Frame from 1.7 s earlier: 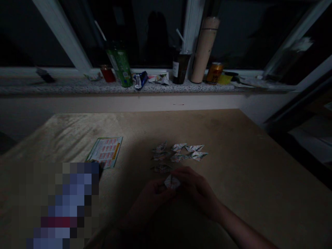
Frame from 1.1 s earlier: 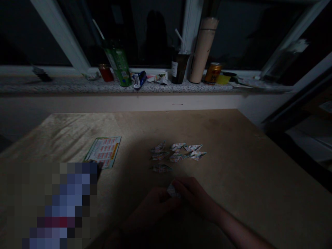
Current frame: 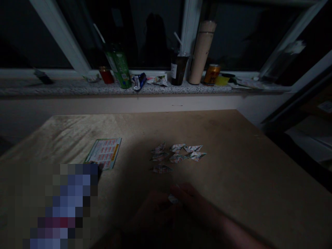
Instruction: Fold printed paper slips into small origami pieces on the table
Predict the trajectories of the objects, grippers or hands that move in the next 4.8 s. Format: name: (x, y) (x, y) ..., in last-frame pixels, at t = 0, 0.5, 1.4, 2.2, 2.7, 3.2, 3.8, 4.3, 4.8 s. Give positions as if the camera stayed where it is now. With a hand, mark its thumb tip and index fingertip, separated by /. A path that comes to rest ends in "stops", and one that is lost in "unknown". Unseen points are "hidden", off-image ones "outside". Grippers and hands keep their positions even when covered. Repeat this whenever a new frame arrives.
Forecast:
folded paper origami boat: (173, 199) (175, 189) (172, 192) (175, 197) (173, 187) (172, 188) (170, 190) (173, 186) (173, 185)
left hand: (183, 203)/(173, 225) (169, 194)/(171, 196) (169, 187)/(171, 192) (182, 204)/(178, 218) (168, 185)/(171, 178) (169, 188)/(171, 187) (167, 186)/(168, 187) (163, 182)/(167, 181) (171, 192)/(168, 187)
right hand: (171, 186)/(175, 205) (173, 188)/(176, 205) (175, 185)/(178, 200) (173, 186)/(174, 199) (173, 184)/(176, 193) (170, 190)/(170, 196) (170, 187)/(171, 195) (176, 181)/(179, 188) (178, 177)/(181, 185)

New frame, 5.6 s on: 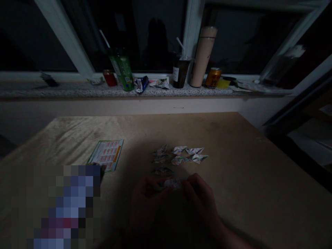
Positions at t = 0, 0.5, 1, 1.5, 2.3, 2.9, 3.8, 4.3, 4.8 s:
folded paper origami boat: (171, 184) (173, 188) (173, 190) (175, 192) (180, 194) (179, 190) (176, 186) (173, 176) (173, 181)
left hand: (169, 188)/(158, 188) (172, 189)/(163, 175) (172, 187)/(165, 176) (170, 193)/(171, 196) (167, 192)/(167, 191) (173, 193)/(172, 199) (163, 179)/(165, 186) (160, 176)/(161, 185) (163, 176)/(163, 187)
right hand: (184, 182)/(187, 193) (176, 191)/(170, 194) (176, 190)/(174, 199) (178, 190)/(177, 196) (174, 194)/(170, 200) (180, 183)/(178, 197) (185, 174)/(188, 188) (188, 170)/(187, 182) (183, 174)/(186, 180)

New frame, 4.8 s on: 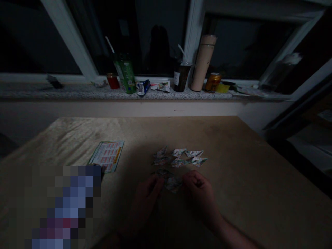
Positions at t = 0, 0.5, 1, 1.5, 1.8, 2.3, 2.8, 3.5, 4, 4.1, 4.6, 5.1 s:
folded paper origami boat: (173, 183) (184, 171) (184, 173) (184, 173) (184, 172) (182, 169) (180, 169) (182, 172) stops
left hand: (163, 178)/(162, 190) (165, 183)/(165, 192) (168, 188)/(172, 187) (169, 188)/(172, 186) (167, 186)/(170, 178) (167, 186)/(170, 178) (168, 188)/(172, 181) (162, 191)/(167, 187) (141, 191)/(146, 187) (137, 190)/(142, 187) (127, 188)/(125, 178) (122, 192)/(112, 173)
right hand: (183, 176)/(185, 183) (195, 165)/(195, 170) (193, 167)/(194, 172) (192, 167)/(194, 172) (192, 166)/(194, 171) (192, 165)/(194, 168) (186, 176)/(187, 182) (174, 186)/(172, 189) (154, 187)/(152, 189) (148, 186)/(146, 189) (126, 180)/(123, 181) (120, 173)/(109, 163)

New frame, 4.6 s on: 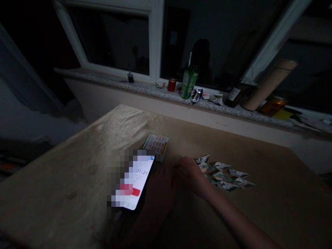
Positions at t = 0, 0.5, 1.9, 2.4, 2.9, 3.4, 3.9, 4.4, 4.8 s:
printed paper slip: (156, 147) (156, 146) (159, 147) (161, 152) (173, 173) (186, 198) (201, 217) (219, 220) (223, 223)
left hand: (177, 178)/(174, 168) (172, 179)/(165, 160) (181, 193)/(178, 177) (182, 192)/(179, 178) (176, 200)/(183, 181) (187, 232)/(190, 204) outside/(203, 216) outside/(219, 219) outside/(222, 219)
right hand: (176, 170)/(174, 170) (166, 162)/(159, 150) (165, 161)/(160, 161) (173, 164)/(164, 160) (194, 193)/(181, 187) (209, 228)/(196, 218) outside/(212, 243) outside/(232, 247) outside/(236, 218)

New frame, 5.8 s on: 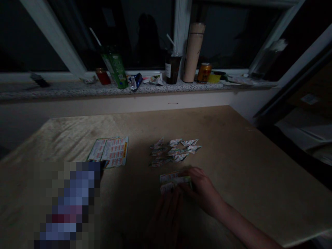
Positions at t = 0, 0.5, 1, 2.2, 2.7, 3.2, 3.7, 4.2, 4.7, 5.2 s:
left hand: (182, 225)/(184, 198) (185, 225)/(181, 189) (186, 223)/(181, 188) (186, 222)/(183, 188) (187, 225)/(182, 188) (184, 223)/(182, 187) (183, 226)/(179, 192) (178, 224)/(179, 192) (176, 225)/(177, 195) (176, 226)/(173, 198)
right hand: (182, 184)/(179, 178) (180, 181)/(176, 174) (181, 179)/(177, 168) (182, 178)/(177, 170) (183, 178)/(178, 169) (192, 217)/(182, 190) (191, 218)/(182, 191) (185, 223)/(179, 194) (183, 222)/(176, 195) (186, 221)/(180, 195)

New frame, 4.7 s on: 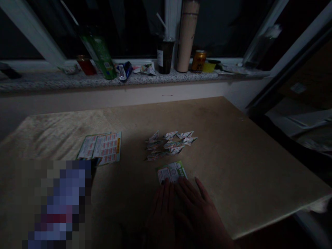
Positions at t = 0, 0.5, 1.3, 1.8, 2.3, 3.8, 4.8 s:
printed paper slip: (172, 174) (172, 174) (175, 178) (174, 181) (173, 186) (172, 182) (170, 178)
left hand: (175, 215)/(174, 187) (174, 216)/(171, 190) (175, 216)/(171, 189) (163, 193)/(168, 175) (170, 206)/(174, 181) (166, 215)/(167, 184) (186, 215)/(177, 186)
right hand: (181, 212)/(173, 187) (184, 210)/(177, 186) (186, 212)/(181, 193) (177, 226)/(166, 209) (186, 205)/(175, 185) (177, 176)/(180, 178) (175, 174)/(174, 171)

